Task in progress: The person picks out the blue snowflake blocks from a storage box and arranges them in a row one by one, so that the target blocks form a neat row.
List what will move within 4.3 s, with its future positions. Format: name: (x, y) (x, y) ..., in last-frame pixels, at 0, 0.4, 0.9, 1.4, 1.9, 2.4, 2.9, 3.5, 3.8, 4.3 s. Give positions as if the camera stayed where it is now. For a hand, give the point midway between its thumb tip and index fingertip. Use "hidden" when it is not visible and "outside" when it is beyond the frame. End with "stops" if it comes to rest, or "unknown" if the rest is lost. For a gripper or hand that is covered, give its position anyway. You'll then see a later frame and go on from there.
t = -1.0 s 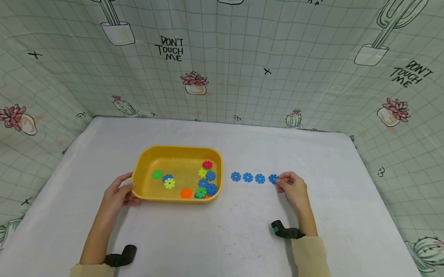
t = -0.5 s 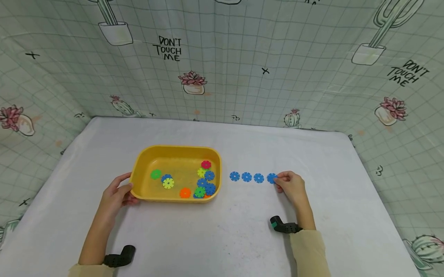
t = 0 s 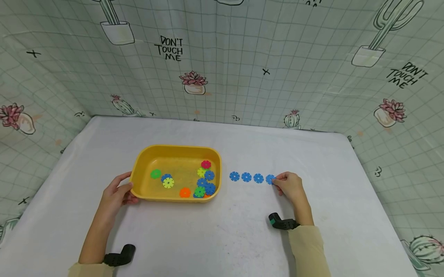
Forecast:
right hand: (275, 180) (275, 180) (275, 180) (274, 175) (263, 166) (235, 167) (213, 172) (199, 180) (201, 179) (204, 182)

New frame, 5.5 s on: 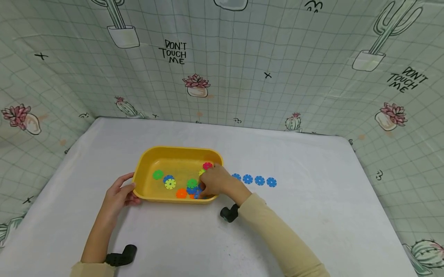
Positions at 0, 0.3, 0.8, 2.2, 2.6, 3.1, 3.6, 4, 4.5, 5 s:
blue snowflake block: hidden hidden hidden (214, 179) (235, 175) (265, 175) (282, 179) (284, 183) stops
right hand: (204, 193) (202, 194) (200, 191) (219, 177) (242, 173) (270, 174) (287, 179) stops

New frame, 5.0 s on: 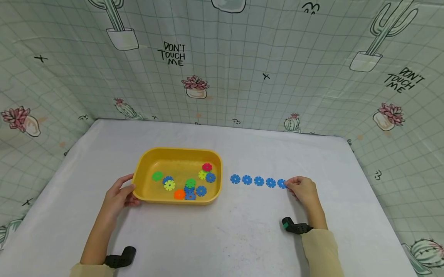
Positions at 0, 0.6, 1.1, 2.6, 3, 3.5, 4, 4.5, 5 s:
right hand: (287, 182) (288, 179) (276, 167) (191, 188) (189, 191) (191, 193) (194, 194) (193, 193) (192, 189)

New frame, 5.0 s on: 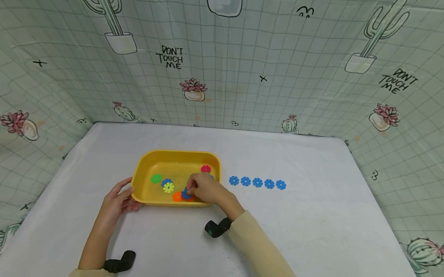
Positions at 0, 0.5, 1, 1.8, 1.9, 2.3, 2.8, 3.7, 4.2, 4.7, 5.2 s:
blue snowflake block: (187, 194) (195, 186) (213, 180) (255, 176) (259, 177) (277, 181) (289, 183) (295, 186) stops
right hand: (190, 191) (200, 184) (219, 178) (260, 175) (265, 176) (282, 179) (293, 182) (299, 185) stops

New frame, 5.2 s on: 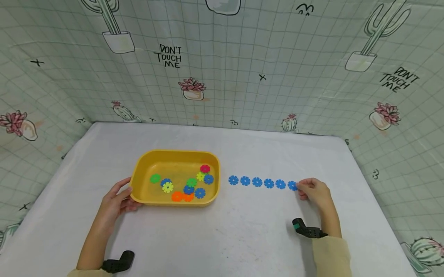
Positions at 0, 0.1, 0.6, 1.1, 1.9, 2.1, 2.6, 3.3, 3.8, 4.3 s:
right hand: (298, 182) (298, 181) (281, 178) (243, 182) (202, 184) (195, 185) (190, 187) stops

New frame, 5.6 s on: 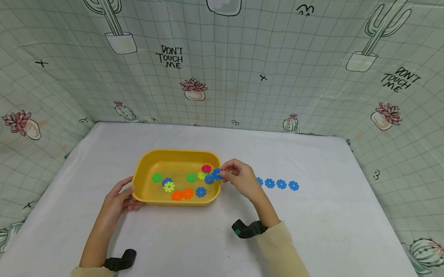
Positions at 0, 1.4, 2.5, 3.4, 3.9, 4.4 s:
blue snowflake block: (217, 174) (294, 181) (307, 187) (305, 187) (305, 186) hidden
right hand: (223, 171) (297, 180) (310, 185) (309, 186) (311, 180) (287, 170)

